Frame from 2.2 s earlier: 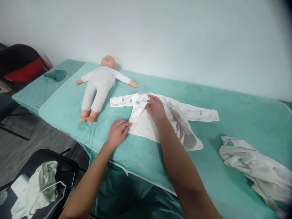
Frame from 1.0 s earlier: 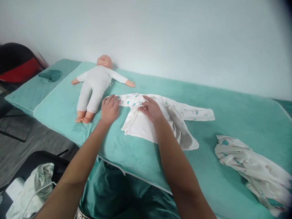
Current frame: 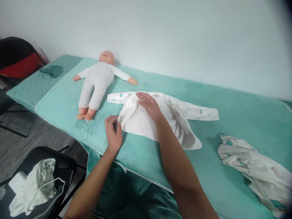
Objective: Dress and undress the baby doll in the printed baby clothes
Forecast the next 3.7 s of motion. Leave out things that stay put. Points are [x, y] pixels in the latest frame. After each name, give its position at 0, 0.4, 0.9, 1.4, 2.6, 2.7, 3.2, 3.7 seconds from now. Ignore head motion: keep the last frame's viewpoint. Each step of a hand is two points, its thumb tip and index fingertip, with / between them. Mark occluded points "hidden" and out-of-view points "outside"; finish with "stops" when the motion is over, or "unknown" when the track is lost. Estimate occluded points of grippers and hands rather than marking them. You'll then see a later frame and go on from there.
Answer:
left hand: [119, 122]/[119, 119] [122, 125]/[127, 121] [132, 126]/[133, 122] [142, 140]/[141, 135] [192, 149]/[189, 145] [193, 150]/[190, 146] [195, 151]/[188, 150] [193, 150]/[187, 148]
right hand: [138, 101]/[138, 94] [130, 108]/[129, 99] [156, 107]/[160, 100] [178, 111]/[180, 107] [192, 109]/[192, 108] [187, 109]/[188, 107] [182, 106]/[181, 103] [174, 105]/[177, 101]

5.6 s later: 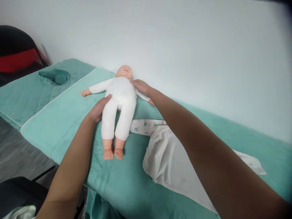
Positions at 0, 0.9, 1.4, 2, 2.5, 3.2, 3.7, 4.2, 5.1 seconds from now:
baby doll: [121, 97] [218, 170] [215, 178] [213, 181] [199, 172] [207, 166] [209, 168] [241, 208] [192, 161]
printed baby shirt: [182, 159] [182, 159] [182, 159] [174, 161] [183, 170] [183, 166] [251, 212] [220, 183] [238, 193]
left hand: [112, 94]/[117, 99] [218, 183]/[198, 159] [204, 173]/[189, 157] [164, 133]/[163, 132] [170, 134]/[161, 126] [189, 146]/[180, 142] [211, 139]/[208, 141] [284, 182]/[279, 178] [229, 153]/[239, 145]

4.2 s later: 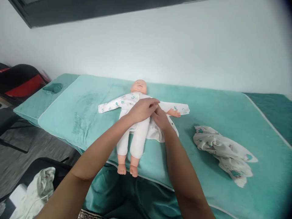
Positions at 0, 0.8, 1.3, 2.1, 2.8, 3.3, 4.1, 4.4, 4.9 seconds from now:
baby doll: [139, 122] [136, 116] [131, 115] [134, 115] stops
printed baby shirt: [148, 122] [157, 122] [153, 122] [152, 112] [140, 110] [137, 110] [135, 112] stops
left hand: [153, 104]/[158, 104] [157, 105]/[163, 99] [151, 101]/[156, 100] [149, 93]/[153, 93] [136, 100]/[135, 94] [132, 115]/[130, 118] [103, 110]/[101, 103] [98, 107]/[99, 102] [97, 109]/[98, 102]
right hand: [152, 108]/[151, 103] [180, 103]/[184, 100] [162, 107]/[164, 108] [156, 113]/[154, 103] [140, 127]/[142, 124] [142, 130]/[148, 131] [160, 115]/[161, 114] [160, 116]/[160, 112] [147, 123]/[149, 126]

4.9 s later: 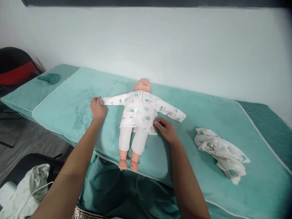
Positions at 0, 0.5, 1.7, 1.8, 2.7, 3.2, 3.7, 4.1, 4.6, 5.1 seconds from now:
baby doll: [139, 113] [139, 113] [143, 103] [143, 103] [140, 106] stops
printed baby shirt: [140, 110] [140, 110] [144, 98] [144, 98] [145, 100] [140, 102] stops
printed baby pants: [221, 152] [221, 152] [221, 152] [221, 152] [221, 152] [221, 152] [220, 149] [220, 145] [184, 128] [126, 145]
left hand: [100, 105]/[101, 97] [101, 105]/[105, 99] [132, 95]/[134, 94] [132, 95]/[134, 94] [123, 103]/[123, 102] [125, 116]/[127, 115] [133, 153]/[130, 138] [138, 146]/[142, 139] [129, 143]/[131, 132] [119, 151]/[120, 132]
right hand: [154, 122]/[155, 125] [159, 123]/[156, 130] [156, 102]/[156, 99] [156, 102]/[156, 99] [160, 106]/[161, 107] [160, 130]/[157, 129] [233, 175]/[236, 178] [210, 154]/[224, 156] [191, 136]/[185, 132] [117, 148]/[118, 146]

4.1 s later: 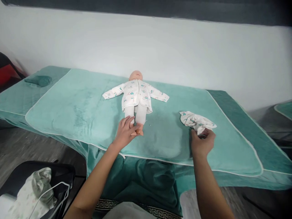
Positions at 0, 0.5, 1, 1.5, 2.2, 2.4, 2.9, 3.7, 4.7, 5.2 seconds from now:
printed baby pants: [198, 122] [171, 110] [131, 126] [124, 125] [116, 125] [114, 125] [120, 128] [120, 140] [123, 147] [126, 135]
left hand: [137, 133]/[140, 126] [131, 128]/[131, 120] [128, 128]/[126, 115] [99, 108]/[101, 105] [95, 107]/[100, 99] [96, 108]/[102, 102] [127, 129]/[126, 119] [116, 121]/[117, 126] [115, 134]/[128, 133] [119, 123]/[127, 121]
right hand: [192, 130]/[201, 129] [177, 113]/[172, 112] [129, 118]/[127, 122] [143, 99]/[148, 110] [138, 114]/[127, 120] [131, 119]/[126, 115] [126, 121]/[131, 121] [121, 143]/[127, 141] unknown

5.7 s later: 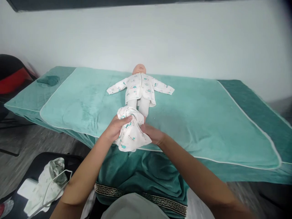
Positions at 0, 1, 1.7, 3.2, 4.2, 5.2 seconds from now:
printed baby pants: [131, 130] [143, 127] [147, 111] [141, 109] [141, 113] [142, 112]
left hand: [134, 116]/[135, 114] [138, 121]/[141, 118] [142, 101]/[145, 102] [143, 94]/[140, 96] [139, 96]/[136, 98] [141, 106]/[139, 104]
right hand: [138, 127]/[129, 131] [145, 121]/[144, 123] [154, 109]/[152, 109] [144, 99]/[140, 98] [142, 112]/[138, 109] [139, 104]/[135, 105]

